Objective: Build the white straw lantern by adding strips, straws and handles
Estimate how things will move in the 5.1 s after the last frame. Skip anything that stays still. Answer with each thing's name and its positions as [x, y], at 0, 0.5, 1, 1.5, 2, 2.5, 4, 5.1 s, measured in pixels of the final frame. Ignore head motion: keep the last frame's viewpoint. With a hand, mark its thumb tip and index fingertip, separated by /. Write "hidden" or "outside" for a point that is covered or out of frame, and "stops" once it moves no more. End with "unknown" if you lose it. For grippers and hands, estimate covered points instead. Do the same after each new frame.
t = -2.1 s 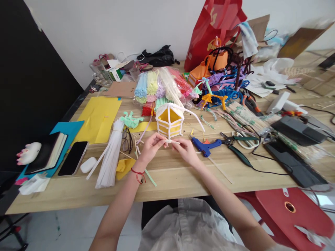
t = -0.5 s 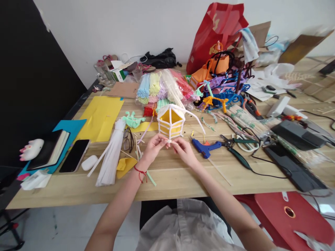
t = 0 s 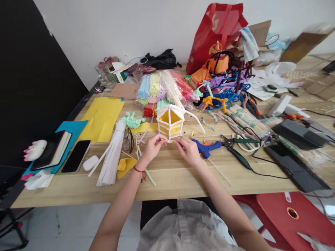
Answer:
right hand: [175, 144]/[171, 144] [171, 147]/[170, 152] [168, 149]/[168, 154] [169, 147]/[169, 153] [171, 145]/[170, 151] [172, 144]/[173, 151] [172, 145]/[171, 150] [178, 140]/[180, 146]

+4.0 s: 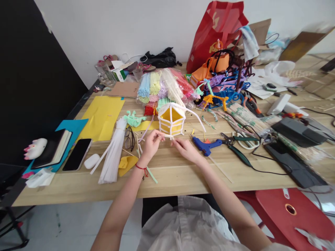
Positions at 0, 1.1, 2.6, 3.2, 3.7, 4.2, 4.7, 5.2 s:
left hand: [165, 136]/[163, 136] [168, 139]/[166, 141] [167, 143]/[172, 142] [170, 140]/[171, 141] [170, 142]/[172, 141] [170, 139]/[171, 139] [168, 144]/[174, 140] [168, 142]/[172, 139]
right hand: [173, 143]/[172, 148] [179, 138]/[181, 144] [177, 136]/[182, 145] [174, 140]/[173, 146] [174, 138]/[173, 145] [175, 138]/[173, 138] stops

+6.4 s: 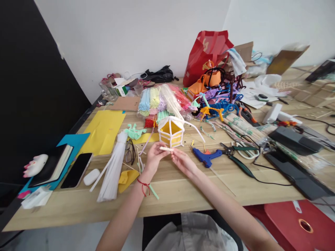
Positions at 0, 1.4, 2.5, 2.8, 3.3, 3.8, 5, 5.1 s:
short white pipe cleaner piece: [166, 149] [171, 152] [172, 148] [169, 149] [171, 149] [179, 155] [167, 149] [167, 149]
blue hot glue gun: [205, 157] [205, 157] [205, 157] [205, 157] [205, 157] [205, 157] [208, 135] [200, 136]
left hand: [169, 152]/[164, 146] [171, 152]/[170, 152] [170, 153]/[174, 151] [169, 152]/[171, 150] [171, 153]/[173, 152] [175, 159]/[178, 155] [171, 153]/[166, 149] [170, 152]/[165, 149]
right hand: [173, 152]/[173, 150] [173, 160]/[169, 162] [176, 150]/[172, 151] [173, 153]/[170, 153] [175, 149]/[174, 156] [180, 148]/[178, 145] [210, 140]/[209, 130] [205, 138]/[202, 130]

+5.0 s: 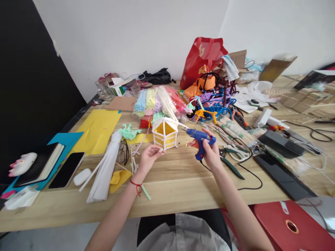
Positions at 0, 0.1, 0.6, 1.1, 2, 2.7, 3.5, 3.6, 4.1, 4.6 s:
short white pipe cleaner piece: [161, 150] [160, 150] [161, 151] [157, 151] [149, 150] [135, 142] [170, 151] [170, 151] [173, 150] [173, 151]
blue hot glue gun: [200, 137] [192, 138] [187, 147] [186, 149] [188, 147] [192, 146] [202, 151] [203, 150] [205, 151] [206, 151]
left hand: [164, 154]/[160, 150] [163, 153]/[159, 150] [162, 150]/[164, 151] [165, 153]/[164, 152] [160, 150]/[156, 153] [138, 144]/[138, 138] [168, 153]/[168, 150] [168, 154]/[168, 151] [170, 154]/[171, 151] [172, 154]/[172, 152]
right hand: [202, 142]/[202, 132] [197, 140]/[194, 132] [188, 146]/[188, 143] [187, 148]/[188, 145] [189, 146]/[191, 144] [195, 145]/[193, 143] [210, 150]/[209, 148] [210, 150]/[210, 147] [211, 151]/[212, 148] [210, 151]/[212, 148]

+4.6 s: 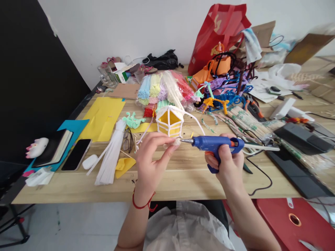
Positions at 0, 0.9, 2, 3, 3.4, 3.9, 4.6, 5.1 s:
short white pipe cleaner piece: [177, 142] [175, 139] [173, 138] [151, 142] [153, 141] [160, 156] [163, 152] [164, 150]
blue hot glue gun: [216, 144] [219, 154] [219, 155] [205, 152] [201, 160] stops
white and yellow lantern: [170, 121] [170, 121] [170, 121] [170, 121] [168, 124] [167, 155] stops
left hand: [175, 145]/[176, 143] [169, 132]/[167, 134] [168, 134]/[164, 135] [151, 140]/[147, 140] [154, 140]/[149, 137] [158, 162]/[159, 158] [161, 156]/[162, 153] [163, 154]/[162, 151]
right hand: [219, 144]/[222, 140] [224, 155]/[227, 150] [207, 161]/[227, 157] [214, 153]/[197, 144] [174, 112]/[165, 107] [173, 143]/[164, 139] stops

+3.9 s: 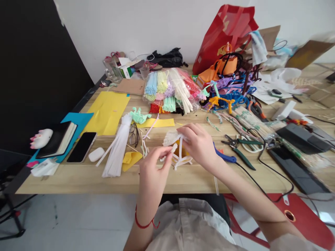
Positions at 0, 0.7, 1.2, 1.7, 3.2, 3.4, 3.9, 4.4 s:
short white pipe cleaner piece: [174, 149] [177, 144] [177, 143] [176, 141] [174, 146] stops
white and yellow lantern: [180, 148] [179, 149] [179, 149] [178, 148] [183, 141] stops
left hand: [171, 154]/[172, 150] [175, 149]/[175, 145] [176, 147]/[175, 144] [175, 146]/[174, 142] [175, 155]/[172, 147] [176, 155]/[173, 147] stops
right hand: [184, 137]/[176, 133] [184, 137]/[178, 135] [184, 139]/[177, 134] [185, 142]/[178, 132] [181, 147]/[190, 142] [180, 147]/[190, 142] [181, 146]/[190, 142] [183, 145]/[193, 142]

